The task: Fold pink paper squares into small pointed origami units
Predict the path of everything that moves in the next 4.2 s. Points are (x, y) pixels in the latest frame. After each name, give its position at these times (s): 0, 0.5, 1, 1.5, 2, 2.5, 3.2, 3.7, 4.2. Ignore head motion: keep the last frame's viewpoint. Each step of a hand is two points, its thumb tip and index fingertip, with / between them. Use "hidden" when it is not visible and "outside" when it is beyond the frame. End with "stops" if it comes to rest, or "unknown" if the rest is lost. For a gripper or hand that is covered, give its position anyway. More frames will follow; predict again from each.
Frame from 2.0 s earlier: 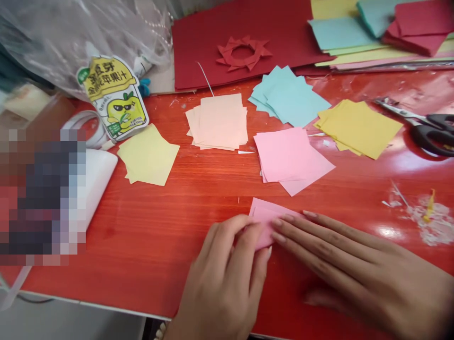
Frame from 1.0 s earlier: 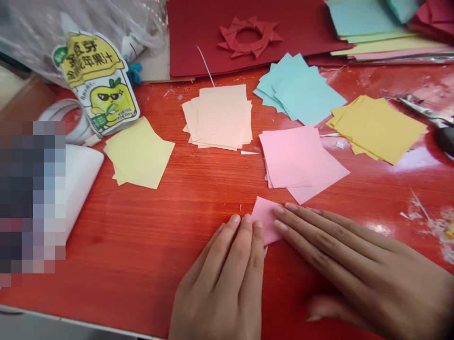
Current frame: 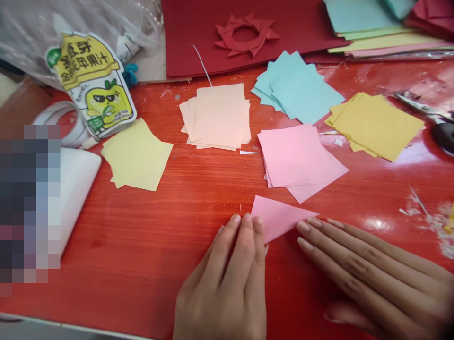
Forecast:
pink origami paper square: (266, 221) (264, 220) (266, 221) (263, 246) (267, 245) (270, 244) stops
left hand: (251, 254)/(259, 225) (251, 249)/(259, 222) (256, 252)/(260, 227) (268, 262)/(255, 256) (272, 261)/(270, 232) (272, 256)/(271, 225) (273, 255)/(270, 223) (273, 253)/(267, 224) (276, 251)/(267, 221)
right hand: (324, 297)/(307, 247) (318, 298)/(304, 238) (323, 280)/(311, 225) (327, 300)/(308, 258) (319, 297)/(311, 247) (315, 291)/(309, 242) (316, 305)/(295, 258) (310, 306)/(294, 253) (314, 297)/(296, 253)

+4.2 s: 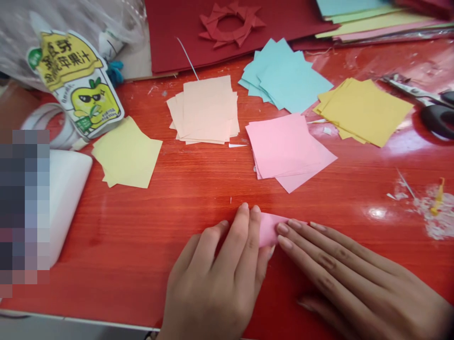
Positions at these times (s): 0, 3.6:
right hand: (303, 282)/(284, 241) (306, 282)/(292, 233)

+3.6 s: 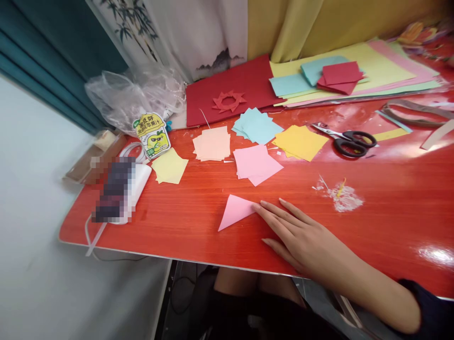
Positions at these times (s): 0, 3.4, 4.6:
pink origami paper square: (237, 210) (266, 199) (266, 189)

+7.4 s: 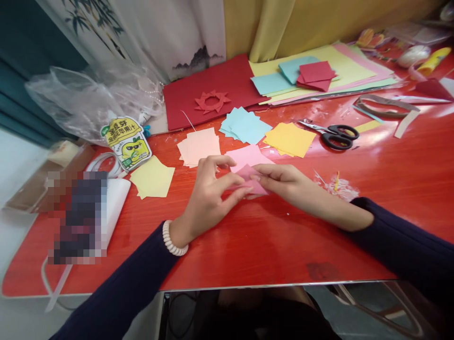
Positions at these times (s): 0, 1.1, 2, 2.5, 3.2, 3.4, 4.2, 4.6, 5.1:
pink origami paper square: (247, 180) (242, 191) (240, 194) (239, 193) (238, 192) (237, 189) (236, 183) (246, 156) (235, 167)
left hand: (247, 188)/(244, 187) (251, 181)/(243, 183) (248, 180)/(246, 184) (247, 180)/(246, 183) (244, 178)/(241, 181) (241, 175)/(238, 178) (220, 154)/(232, 168) (246, 176)/(237, 159) (251, 177)/(252, 178)
right hand: (251, 177)/(244, 185) (243, 191)/(244, 201) (242, 191)/(246, 203) (243, 190)/(240, 202) (243, 191)/(242, 202) (244, 191)/(243, 204) (242, 187)/(247, 201) (250, 164)/(247, 178) (243, 176)/(247, 190)

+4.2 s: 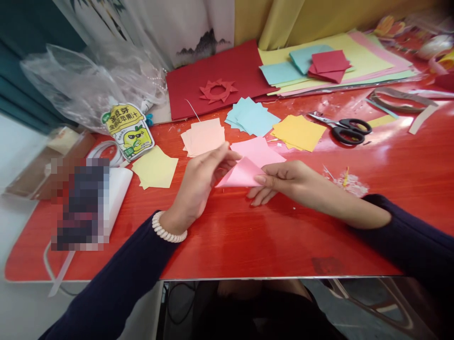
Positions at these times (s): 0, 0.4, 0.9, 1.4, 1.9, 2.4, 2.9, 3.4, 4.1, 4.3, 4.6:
pink origami paper square: (243, 175) (256, 146) (243, 157) (244, 157) (245, 156) (250, 153) (218, 139) (252, 158) (244, 193) (238, 200) (236, 202)
left hand: (228, 142)/(239, 159) (256, 166)/(245, 149) (260, 169)/(259, 170) (246, 154)/(244, 160) (231, 150)/(229, 161) (209, 136)/(213, 137) (208, 138)/(207, 148) (243, 162)/(247, 154) (240, 192)/(237, 195) (228, 200)/(234, 200) (227, 199)/(235, 200)
right hand: (250, 178)/(254, 194) (260, 153)/(256, 169) (252, 166)/(255, 182) (251, 168)/(254, 180) (250, 166)/(253, 182) (258, 159)/(266, 179) (268, 150)/(274, 160) (268, 148)/(262, 168) (254, 194)/(278, 212) (250, 211)/(273, 223) (260, 207)/(244, 205)

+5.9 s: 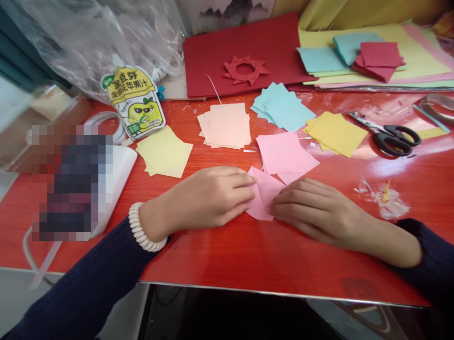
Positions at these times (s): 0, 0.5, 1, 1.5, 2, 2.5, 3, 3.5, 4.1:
left hand: (250, 204)/(253, 198) (253, 209)/(248, 204) (253, 214)/(258, 208) (250, 210)/(250, 205) (251, 210)/(249, 203) (252, 210)/(248, 203) (251, 210)/(249, 202) (252, 213)/(253, 203) (256, 222)/(261, 212)
right hand: (285, 213)/(272, 214) (271, 201)/(278, 208) (273, 200)/(276, 201) (275, 199)/(284, 204) (267, 205)/(281, 203) (268, 205)/(277, 203) (267, 201)/(274, 202) stops

